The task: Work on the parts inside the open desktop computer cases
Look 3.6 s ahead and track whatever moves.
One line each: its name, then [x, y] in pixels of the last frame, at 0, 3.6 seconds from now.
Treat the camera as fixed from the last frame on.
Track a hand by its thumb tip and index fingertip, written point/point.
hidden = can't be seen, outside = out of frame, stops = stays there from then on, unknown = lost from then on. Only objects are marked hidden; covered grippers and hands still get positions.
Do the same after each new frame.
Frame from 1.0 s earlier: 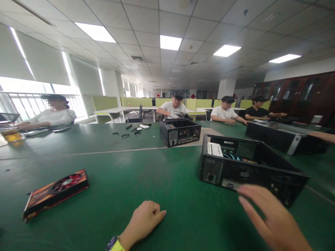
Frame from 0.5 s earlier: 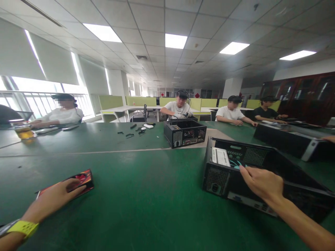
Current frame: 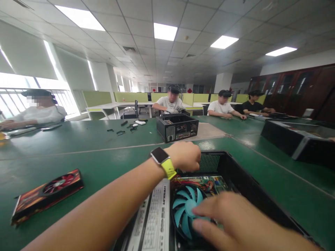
black open computer case: [209, 209] [198, 206]
CPU cooler with teal fan: [189, 211] [189, 218]
left hand: [195, 164]/[194, 163] [181, 178]/[182, 175]
right hand: [196, 219]/[201, 220] [195, 184]/[194, 179]

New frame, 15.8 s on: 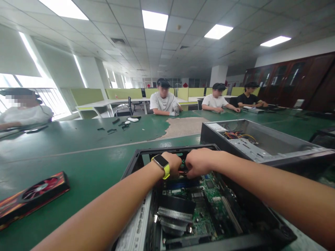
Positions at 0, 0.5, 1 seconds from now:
black open computer case: [194, 204] [194, 204] [173, 167]

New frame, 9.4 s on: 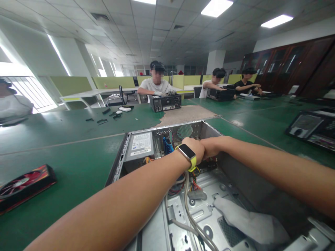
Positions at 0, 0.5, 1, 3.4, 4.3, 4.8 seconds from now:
left hand: [199, 158]/[197, 154] [201, 157]/[198, 154] [201, 158]/[198, 154] [198, 168]/[198, 164] [200, 163]/[199, 163] [200, 163]/[198, 164]
right hand: [206, 161]/[206, 163] [206, 160]/[203, 158] [207, 161]/[205, 160] [208, 163]/[201, 157] [210, 170]/[204, 158] [214, 168]/[202, 156]

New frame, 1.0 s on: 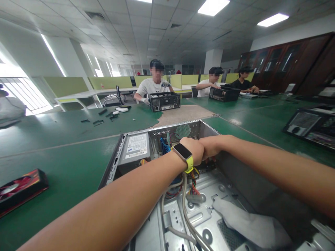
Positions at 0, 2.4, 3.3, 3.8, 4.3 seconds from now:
left hand: [200, 159]/[197, 155] [197, 169]/[197, 165] [199, 164]/[197, 164] stops
right hand: [205, 161]/[204, 161] [207, 164]/[200, 157] [209, 170]/[202, 158] [213, 168]/[200, 156] [213, 169]/[200, 156]

